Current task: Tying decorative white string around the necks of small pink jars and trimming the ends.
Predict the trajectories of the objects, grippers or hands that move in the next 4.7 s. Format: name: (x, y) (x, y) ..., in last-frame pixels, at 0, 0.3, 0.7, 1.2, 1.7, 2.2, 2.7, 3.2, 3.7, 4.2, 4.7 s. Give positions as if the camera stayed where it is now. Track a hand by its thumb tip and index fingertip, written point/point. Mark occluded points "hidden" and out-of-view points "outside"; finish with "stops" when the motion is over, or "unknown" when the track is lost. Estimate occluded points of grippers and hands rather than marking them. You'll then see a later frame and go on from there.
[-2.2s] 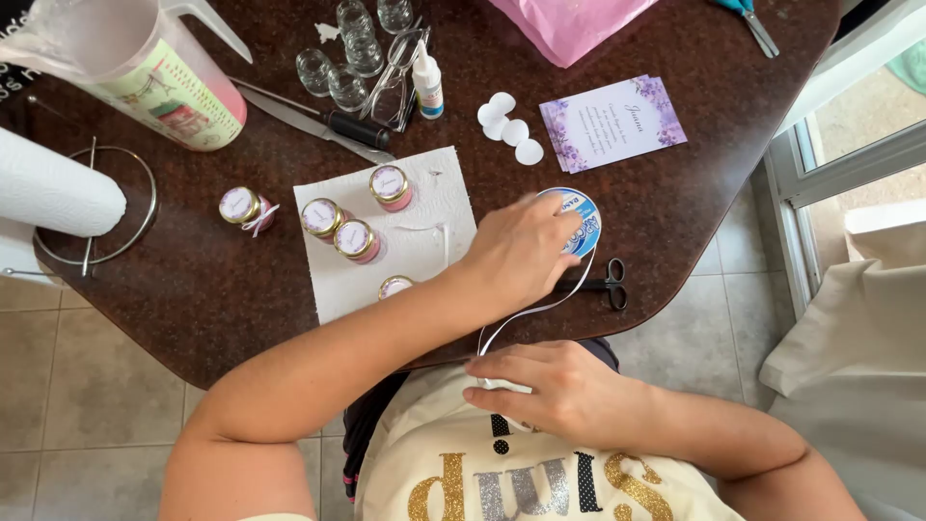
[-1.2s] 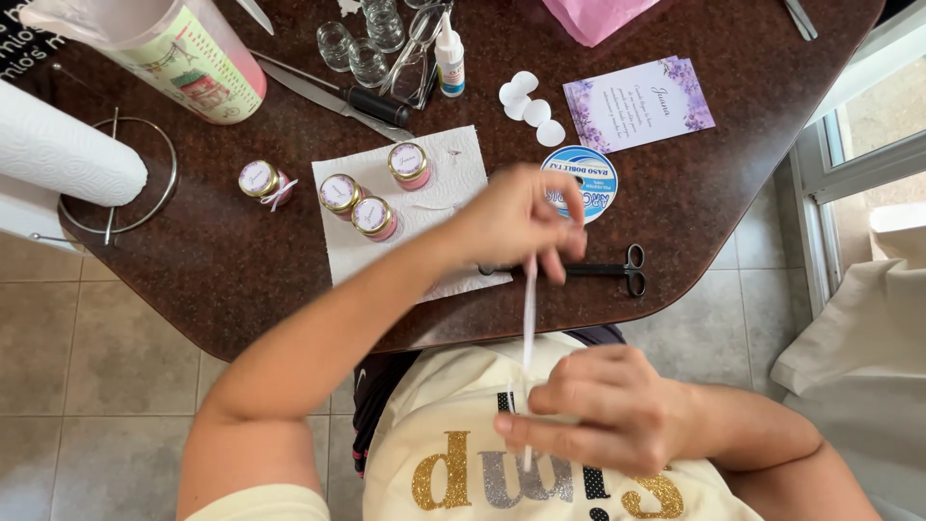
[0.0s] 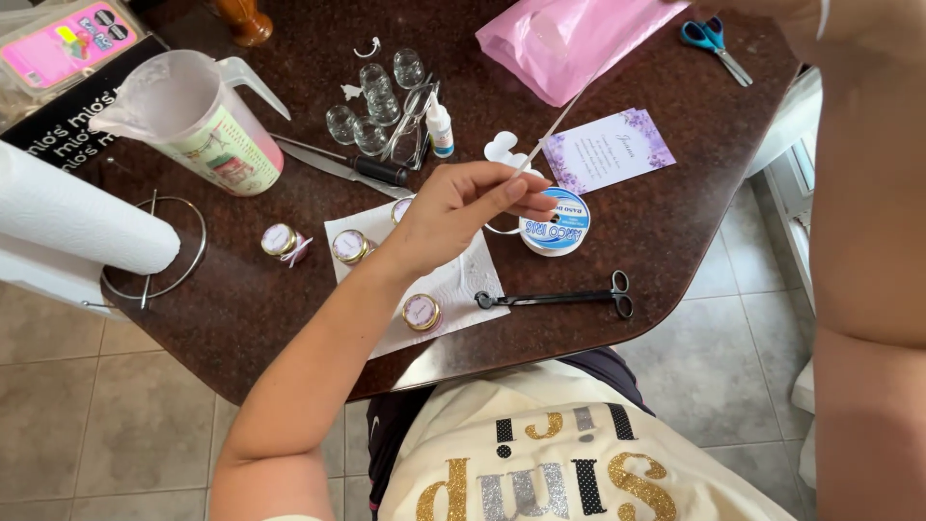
length of thin white ribbon: (557, 122) (613, 126) (490, 347) (486, 372) (465, 366) (466, 368) (524, 364) (522, 371) (519, 376) (515, 367) (384, 291)
black wick-trimmer scissors: (561, 298) (561, 298) (561, 298) (561, 298) (564, 296) (673, 300) (628, 316) (619, 315) (622, 318) (627, 315) (553, 288)
left hand: (523, 184)/(548, 183) (523, 194)/(527, 191) (532, 227)/(522, 241) (524, 261)/(517, 263) (540, 267)/(530, 256) (533, 292)/(528, 276) (554, 294)/(572, 258) (553, 298)/(574, 262) (549, 303)/(573, 264) (526, 295)/(546, 224) (398, 193)/(389, 194)

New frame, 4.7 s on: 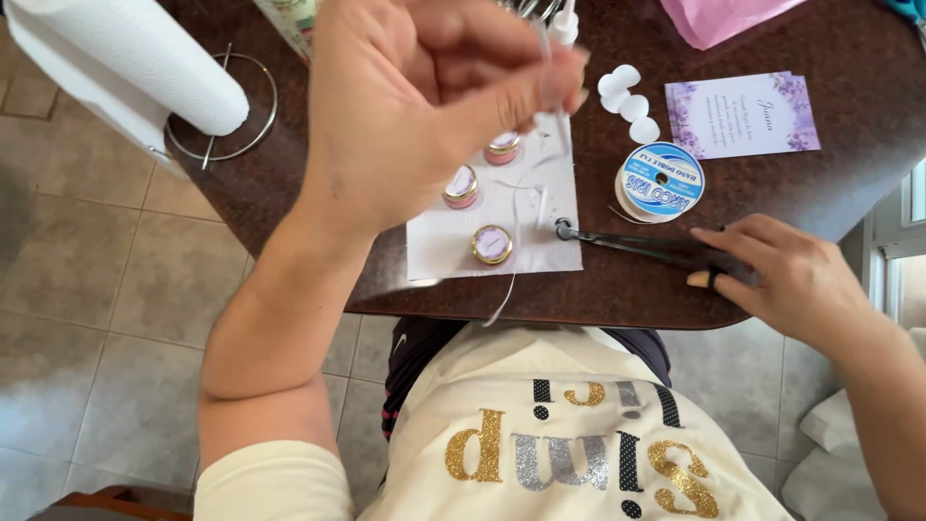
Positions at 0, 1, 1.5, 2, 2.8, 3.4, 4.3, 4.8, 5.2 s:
length of thin white ribbon: (517, 195) (489, 338) (513, 321) (502, 223) (497, 201) (478, 219) (482, 251) (484, 274) (489, 282)
black wick-trimmer scissors: (644, 247) (625, 218) stops
left hand: (581, 70)/(557, 75) (464, 335)/(480, 294) (469, 320)/(470, 327) (454, 237)/(456, 240) (458, 220)/(459, 223) (465, 215)/(466, 221) (476, 272)/(473, 276) (491, 324)/(491, 326) (503, 334)/(504, 345)
right hand: (703, 278)/(698, 232) (527, 331)/(520, 331) (567, 320)/(557, 322) (551, 232)/(549, 228) (532, 216)/(532, 190) (486, 223)/(500, 216) (536, 273)/(540, 273) (515, 320)/(523, 321) (505, 344)/(526, 347)

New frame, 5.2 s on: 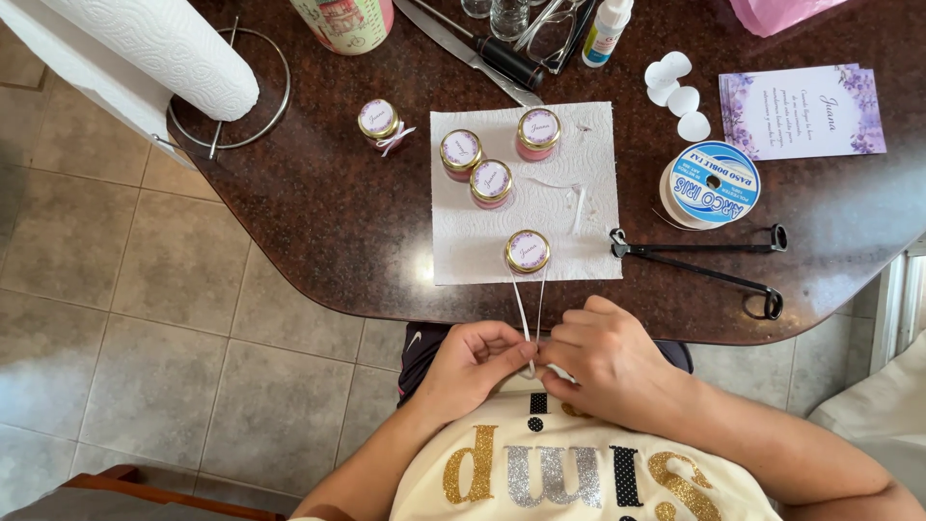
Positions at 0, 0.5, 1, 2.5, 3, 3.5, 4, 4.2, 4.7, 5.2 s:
length of thin white ribbon: (518, 292) (516, 293) (516, 282) (520, 286) (525, 252) (524, 252) (528, 255) (527, 237) (534, 241) (542, 246)
small pink jar with gold lid: (527, 252) (526, 249) (526, 230) (526, 230) (526, 230) (526, 230) (526, 230) (529, 234) (536, 226) (540, 228)
left hand: (532, 349)/(532, 360) (538, 356)/(542, 356) (545, 358)/(546, 352) (511, 293)/(508, 270) (452, 260)/(456, 261) (456, 264)/(447, 253) (508, 250)/(502, 255) (504, 240)/(500, 248) (506, 244)/(508, 246) (511, 250)/(514, 261)
right hand: (535, 360)/(558, 365) (551, 292)/(533, 277) (581, 283)/(575, 273) (562, 281)/(551, 276) (587, 249)/(587, 246) (590, 256)/(594, 253) (560, 245)/(557, 247) (567, 238)/(563, 238) (576, 235)/(578, 241) (580, 233)/(588, 240)

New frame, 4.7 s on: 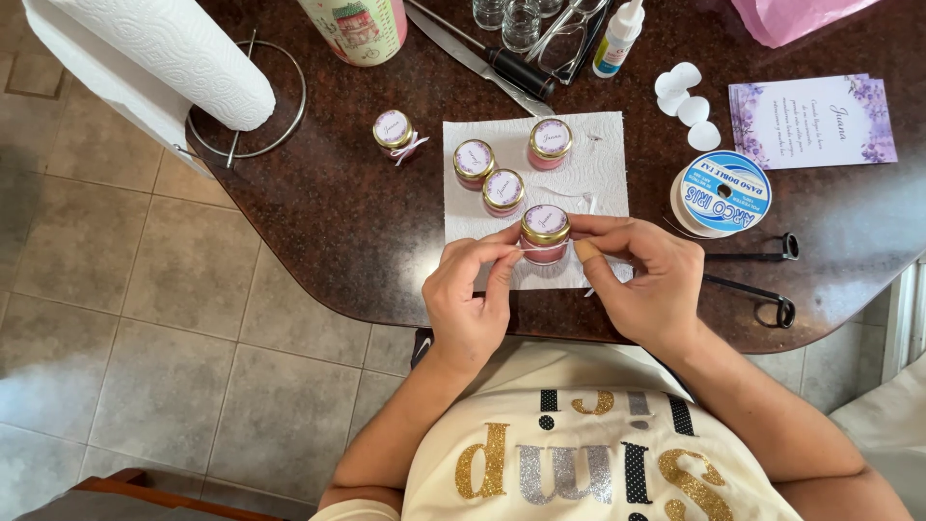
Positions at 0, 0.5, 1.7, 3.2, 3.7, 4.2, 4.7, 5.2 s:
length of thin white ribbon: (543, 247) (550, 252) (533, 251) (530, 241) (535, 237) (538, 240) (525, 247) (523, 254)
small pink jar with gold lid: (544, 233) (549, 235) (530, 260) (528, 265) (534, 263) (533, 262) (523, 257) (524, 254)
left hand: (515, 250)/(517, 253) (519, 256)/(523, 267) (509, 251)/(512, 239) (520, 243)/(520, 242) (528, 258)/(519, 224) (526, 243)/(516, 248) (498, 238)/(494, 248) (495, 230)/(491, 243)
right hand: (584, 242)/(586, 248) (588, 240)/(596, 247) (539, 261)/(542, 259) (552, 256)/(542, 260) (558, 249)/(549, 253) (553, 253)/(548, 252) (578, 253)/(568, 253) (579, 300)/(568, 295)

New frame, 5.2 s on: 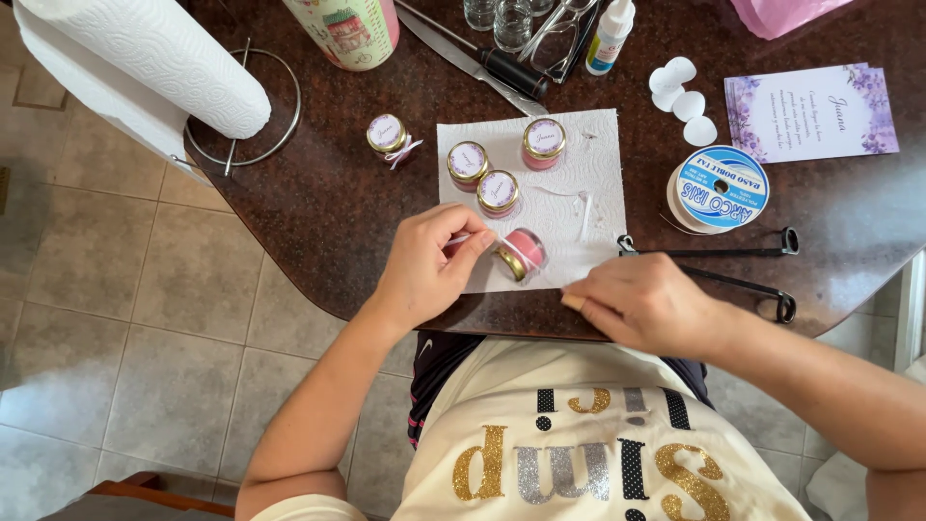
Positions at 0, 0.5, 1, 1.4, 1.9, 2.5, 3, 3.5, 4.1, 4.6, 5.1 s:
length of thin white ribbon: (519, 255) (520, 320) (564, 292) (552, 273) (733, 251) (727, 266) (687, 255) (669, 250) (535, 275) stops
small pink jar with gold lid: (521, 255) (535, 263) (549, 272) (545, 270) (647, 209) (649, 223) (642, 208) (632, 200) (522, 248) stops
left hand: (490, 232)/(487, 245) (582, 248)/(564, 248) (557, 250)/(551, 241) (491, 236)/(482, 228) (605, 290)/(606, 279) (622, 277)/(635, 263) (610, 271)/(654, 264) (585, 268)/(625, 253) (525, 276)/(508, 227) (528, 269)/(521, 225) (540, 291)/(509, 228)
right hand: (576, 300)/(565, 295) (522, 336)/(517, 333) (593, 276)/(583, 235) (559, 287)/(541, 253) (712, 238)/(620, 203) (673, 264)/(617, 208) (615, 264)/(635, 188) (605, 260)/(641, 184) (580, 276)/(608, 267) (548, 279)/(554, 273) (559, 278)/(565, 268)

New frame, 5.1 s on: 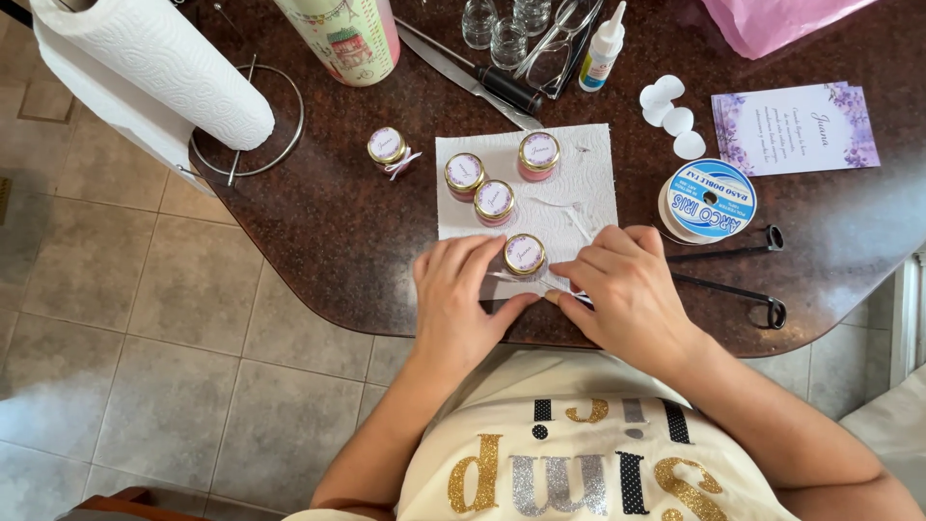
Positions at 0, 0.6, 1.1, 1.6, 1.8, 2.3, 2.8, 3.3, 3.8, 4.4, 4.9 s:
length of thin white ribbon: (534, 279) (535, 278) (523, 281) (527, 280) (529, 285) (530, 290) (531, 290) (523, 289) (514, 288) (526, 292) (523, 286)
left hand: (536, 300)/(506, 238) (531, 282)/(509, 224) (524, 289)/(506, 232) (515, 293)/(520, 294) (529, 309)/(531, 305) (532, 303)/(524, 287) (527, 297)/(530, 289) (525, 297)/(520, 307) (507, 296)/(495, 282) (536, 308)/(530, 316) (526, 297)/(524, 302)
right hand: (555, 287)/(560, 278) (562, 278)/(569, 286) (567, 282)/(568, 284) (574, 309)/(574, 307) (556, 315)/(555, 319) (549, 287)/(547, 292) (544, 283)/(539, 283) (539, 283)/(533, 284) stops

